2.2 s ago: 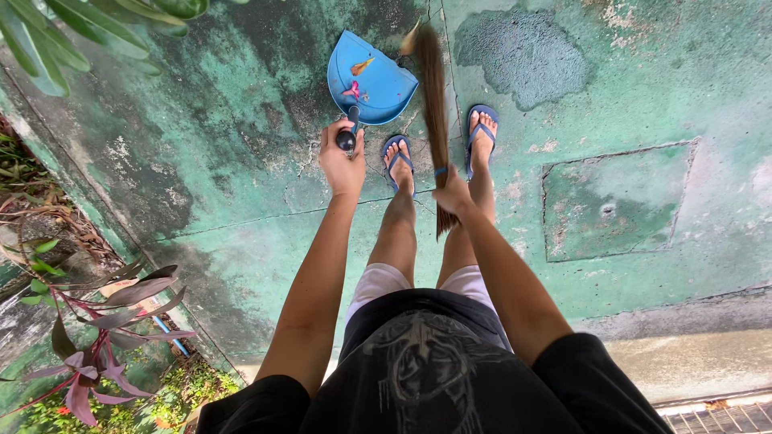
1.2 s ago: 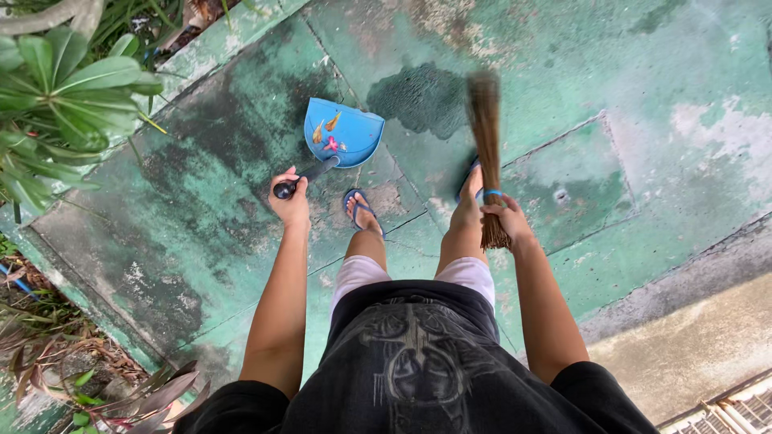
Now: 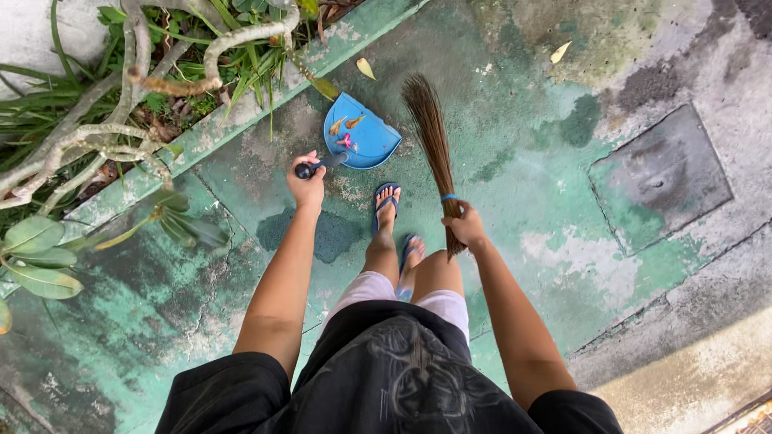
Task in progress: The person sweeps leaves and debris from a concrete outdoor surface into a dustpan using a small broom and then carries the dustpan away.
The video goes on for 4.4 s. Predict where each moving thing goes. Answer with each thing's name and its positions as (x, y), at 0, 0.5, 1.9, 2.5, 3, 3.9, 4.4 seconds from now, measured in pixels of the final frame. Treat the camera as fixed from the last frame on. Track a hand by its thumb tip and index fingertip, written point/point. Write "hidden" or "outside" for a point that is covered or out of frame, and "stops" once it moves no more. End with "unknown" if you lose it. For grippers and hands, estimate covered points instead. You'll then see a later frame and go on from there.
blue long-handled dustpan: (357, 136) (364, 97) (347, 108) (336, 125) (442, 101) (650, 30) (655, 17)
brown stick broom with blue band: (437, 163) (483, 59) (435, 103) (414, 146) (562, 161) (616, 100) (658, 90)
orange-brown leaf: (355, 122) (360, 85) (345, 98) (396, 95) (444, 91) (655, 21) (660, 8)
pale yellow leaf: (365, 69) (365, 69) (365, 69) (348, 132) (467, 115) (699, 37) (728, 15)
pale yellow leaf: (560, 52) (560, 52) (560, 52) (560, 52) (590, 42) (654, 22) (682, 5)
left hand: (325, 165)/(317, 160) (329, 123)/(320, 116) (313, 139)/(305, 134) (298, 164)/(291, 159) (386, 134)/(379, 127) (623, 36)/(631, 25) (616, 35)/(625, 24)
right hand: (445, 219)/(461, 199) (466, 104)/(480, 94) (452, 164)/(460, 137) (442, 200)/(444, 172) (542, 209)/(554, 202) (605, 153)/(618, 138) (639, 143)/(653, 129)

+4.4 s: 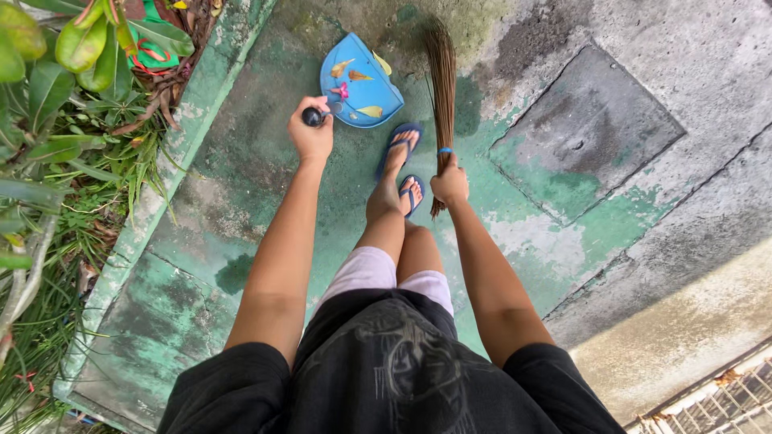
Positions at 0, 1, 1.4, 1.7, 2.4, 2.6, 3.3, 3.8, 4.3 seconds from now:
blue long-handled dustpan: (358, 87) (298, 98) (298, 101) (301, 116) (294, 116) (281, 135) (271, 153) (308, 99) outside
brown stick broom with blue band: (444, 118) (398, 144) (408, 103) (382, 101) (382, 112) (374, 104) (371, 135) (451, 89) outside
orange-brown leaf: (359, 76) (289, 83) (290, 90) (294, 105) (284, 106) (273, 126) (260, 145) (294, 81) outside
pale yellow leaf: (370, 111) (294, 83) (295, 102) (303, 113) (290, 111) (281, 125) (268, 146) (310, 83) outside
pale yellow leaf: (382, 63) (331, 84) (303, 69) (303, 69) (297, 94) (296, 101) (273, 171) (315, 109) outside
left hand: (327, 120)/(321, 113) (265, 125)/(251, 121) (264, 152)/(252, 149) (250, 139)/(236, 136) (246, 150)/(231, 147) (238, 174)/(224, 171) (228, 188)/(213, 187) (243, 169)/(226, 170) outside
right hand: (436, 182)/(454, 158) (429, 200)/(434, 169) (414, 171)/(427, 141) (394, 173)/(403, 137) (416, 178)/(415, 141) (399, 167)/(401, 130) (402, 199)/(405, 164) (459, 156)/(477, 130) (588, 83)/(602, 70)

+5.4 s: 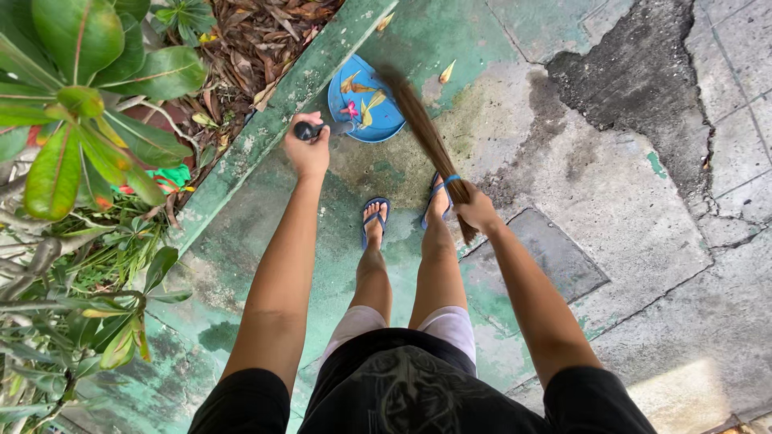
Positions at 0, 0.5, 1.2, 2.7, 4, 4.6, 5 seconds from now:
blue long-handled dustpan: (365, 104) (366, 106) (353, 112) (322, 155) (603, 79) (740, 70) outside
brown stick broom with blue band: (432, 147) (449, 165) (477, 73) (422, 178) (594, 343) (662, 310) (748, 319)
pale yellow leaf: (376, 100) (375, 101) (362, 107) (332, 149) hidden hidden hidden
pale yellow leaf: (365, 116) (365, 117) (353, 122) (323, 163) hidden hidden hidden
small yellow-orange leaf: (446, 72) (404, 89) (382, 104) hidden hidden hidden hidden
left hand: (328, 129)/(316, 123) (335, 122)/(325, 117) (297, 197)/(249, 161) (295, 198)/(286, 190) (484, 148)/(494, 155) (688, 82)/(668, 94) outside
right hand: (457, 204)/(464, 176) (455, 229)/(471, 202) (461, 124)/(479, 100) (421, 242)/(439, 219) (562, 358)/(562, 357) (615, 327)/(610, 325) (725, 348)/(705, 347)

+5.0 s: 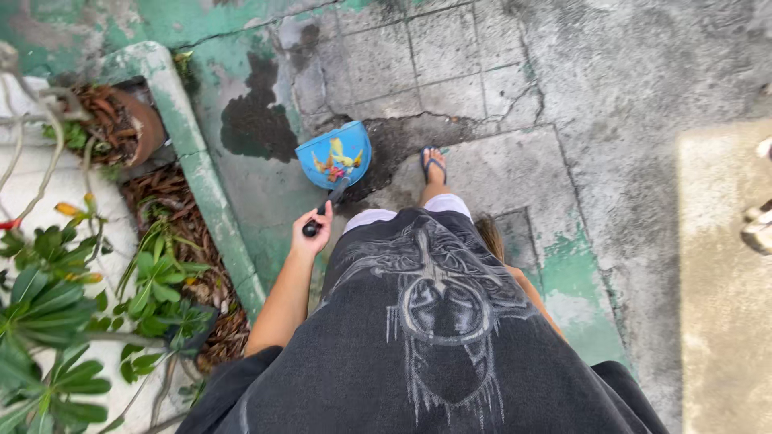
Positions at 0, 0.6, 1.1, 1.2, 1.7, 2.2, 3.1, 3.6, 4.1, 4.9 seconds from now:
blue long-handled dustpan: (334, 159) (339, 20) outside outside outside outside outside outside outside outside
brown stick broom with blue band: (490, 237) (553, 21) outside outside outside outside outside outside outside outside
left hand: (313, 213)/(314, 214) (326, 75)/(341, 76) outside outside outside outside outside outside outside outside
right hand: (493, 270)/(498, 271) (553, 66)/(561, 62) outside outside outside outside outside outside outside outside

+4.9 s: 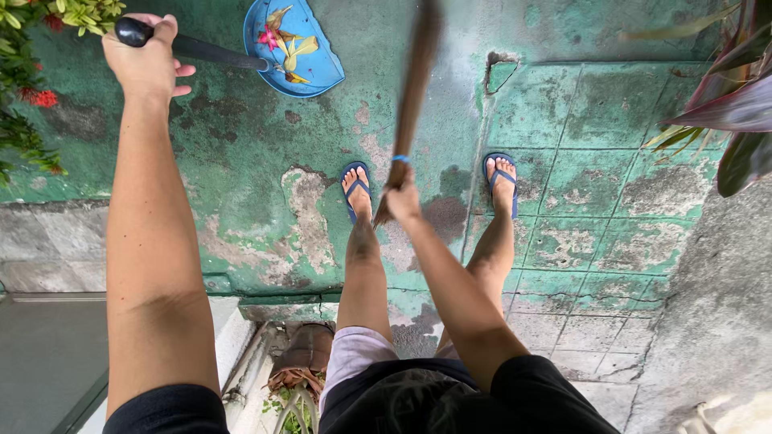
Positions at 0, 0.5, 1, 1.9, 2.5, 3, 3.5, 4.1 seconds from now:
blue long-handled dustpan: (289, 48) (247, 62) (192, 52) outside (58, 17) (90, 36) (112, 50) (105, 166)
brown stick broom with blue band: (410, 108) (477, 122) (391, 154) (310, 121) (209, 125) (241, 142) (279, 153) (323, 239)
left hand: (169, 20)/(163, 28) (183, 27)/(165, 38) (138, 59)/(127, 57) (26, 42)/(13, 37) (18, 35)/(9, 38) (35, 59)/(21, 58) (45, 72)/(35, 70) (3, 239)/(9, 239)
right hand: (394, 190)/(416, 163) (429, 188)/(456, 172) (411, 249)/(427, 218) (345, 201)/(355, 177) (244, 209)/(257, 180) (257, 222)/(276, 202) (273, 214)/(294, 198) (307, 272)/(317, 267)

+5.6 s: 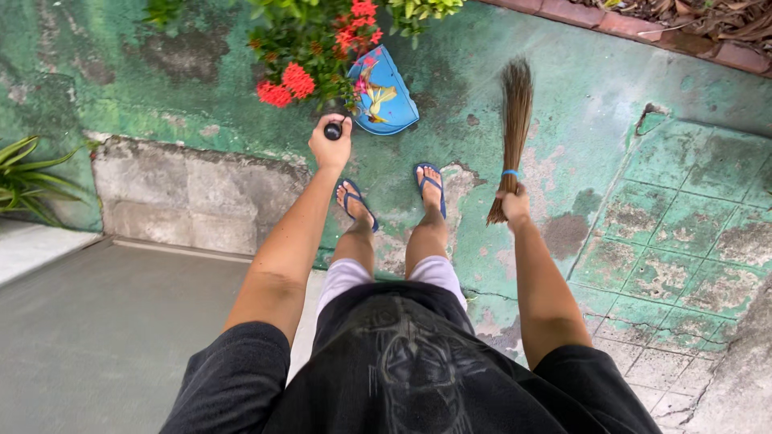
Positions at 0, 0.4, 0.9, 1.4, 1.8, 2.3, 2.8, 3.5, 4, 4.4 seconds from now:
blue long-handled dustpan: (379, 94) (416, 68) (413, 71) (359, 97) (265, 175) (118, 198) outside outside outside outside
brown stick broom with blue band: (513, 142) (544, 99) (532, 128) (485, 146) (475, 185) (326, 169) (179, 103) (27, 82) outside outside
left hand: (346, 119)/(340, 121) (410, 74)/(402, 71) (410, 83)/(401, 79) (331, 144)/(324, 142) (236, 262)/(235, 264) (119, 281)/(122, 283) outside outside outside outside
right hand: (498, 193)/(509, 181) (506, 149)/(523, 139) (506, 193)/(515, 178) (483, 214)/(494, 190) (465, 204)/(469, 204) (341, 198)/(352, 193) (196, 132)/(201, 133) (27, 117)/(44, 118) outside outside

